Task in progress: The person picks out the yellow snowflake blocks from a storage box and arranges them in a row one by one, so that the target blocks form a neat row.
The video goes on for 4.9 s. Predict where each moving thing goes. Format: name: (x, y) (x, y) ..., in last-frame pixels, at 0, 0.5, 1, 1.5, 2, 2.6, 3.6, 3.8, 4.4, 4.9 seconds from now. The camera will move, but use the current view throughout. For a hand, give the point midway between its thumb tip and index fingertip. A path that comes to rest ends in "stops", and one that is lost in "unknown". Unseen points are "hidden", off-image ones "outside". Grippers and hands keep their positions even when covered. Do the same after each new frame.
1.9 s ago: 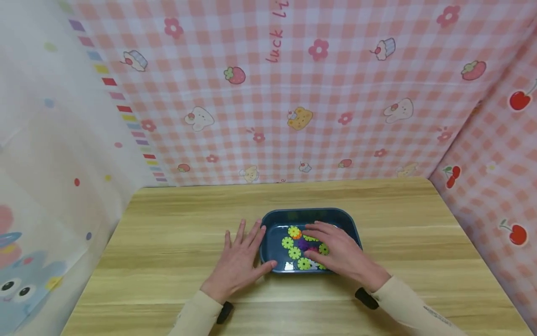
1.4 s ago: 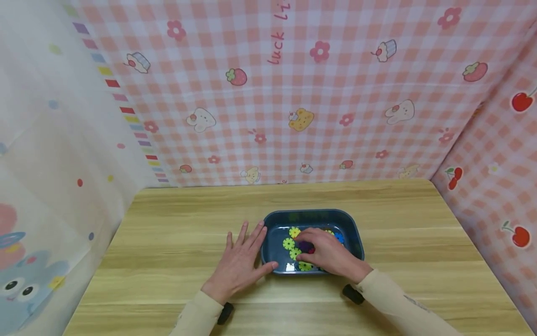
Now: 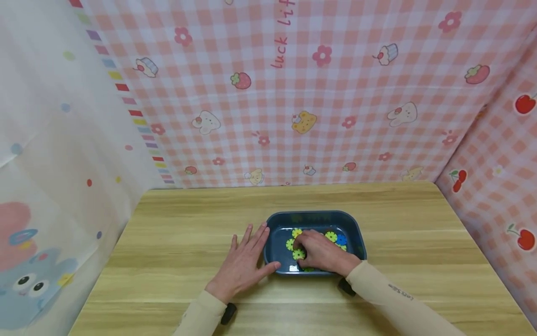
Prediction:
yellow snowflake block: (299, 254) (299, 249) (301, 247) (301, 261) (296, 282) (286, 305) (282, 309) stops
right hand: (292, 252) (293, 248) (295, 246) (295, 258) (291, 280) (282, 300) (278, 304) (279, 304) (290, 290) (304, 257)

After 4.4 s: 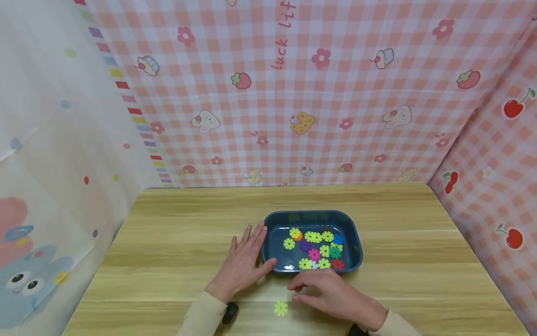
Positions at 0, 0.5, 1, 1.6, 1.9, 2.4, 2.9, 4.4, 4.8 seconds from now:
yellow snowflake block: (305, 264) (305, 264) (305, 264) (305, 264) (305, 263) (304, 260) (305, 253) (306, 275) (305, 284)
right hand: (287, 287) (302, 255) (301, 255) (301, 259) (300, 260) (298, 257) (300, 251) (302, 272) (300, 279)

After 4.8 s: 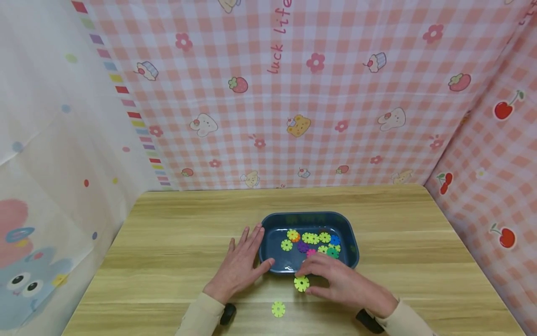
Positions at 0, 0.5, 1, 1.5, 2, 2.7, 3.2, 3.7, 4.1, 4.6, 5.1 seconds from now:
yellow snowflake block: (301, 284) (299, 293) (298, 301) (296, 306) stops
right hand: (297, 279) (296, 287) (293, 295) (291, 300) (291, 302) (291, 304) (291, 303) (297, 280) (300, 246) (294, 226) (289, 223)

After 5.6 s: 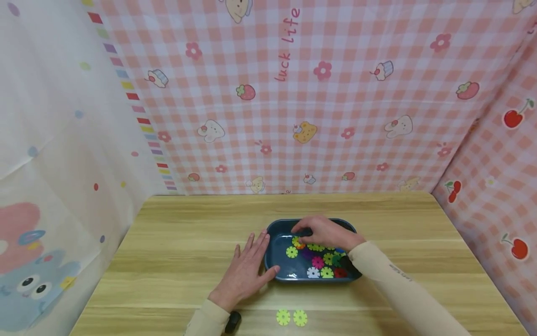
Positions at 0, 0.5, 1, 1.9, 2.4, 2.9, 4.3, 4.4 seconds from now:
yellow snowflake block: (298, 242) (298, 242) (297, 242) (298, 244) (298, 242) (303, 234) (317, 263) (318, 266)
right hand: (292, 234) (292, 239) (293, 241) (293, 242) (293, 239) (298, 234) (311, 260) (312, 264)

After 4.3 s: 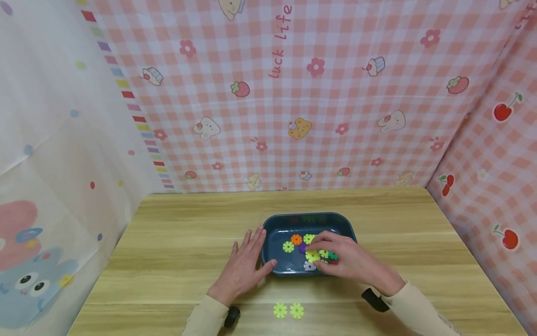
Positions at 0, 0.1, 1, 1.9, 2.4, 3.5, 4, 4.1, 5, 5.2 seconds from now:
yellow snowflake block: (312, 256) (313, 259) (318, 290) (315, 307) (314, 309) stops
right hand: (307, 254) (308, 257) (312, 287) (308, 302) (306, 304) (305, 306) (306, 282) (307, 276) (297, 234) (293, 232)

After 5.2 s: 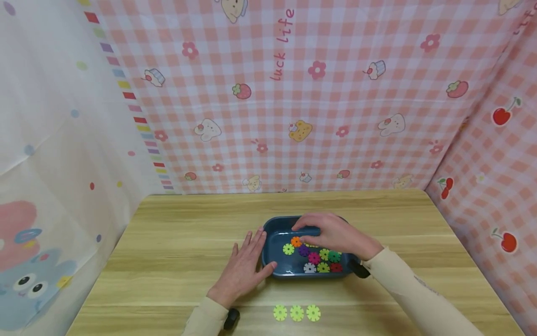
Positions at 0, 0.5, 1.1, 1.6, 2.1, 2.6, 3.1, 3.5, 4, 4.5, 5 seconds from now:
yellow snowflake block: (289, 249) (289, 249) (289, 249) (289, 249) (288, 249) (288, 249) (288, 250) (288, 250) (290, 244) (294, 238) (300, 239)
right hand: (293, 234) (286, 236) (285, 240) (283, 244) (284, 246) (284, 246) (284, 247) (284, 247) (286, 243) (290, 238) (296, 239)

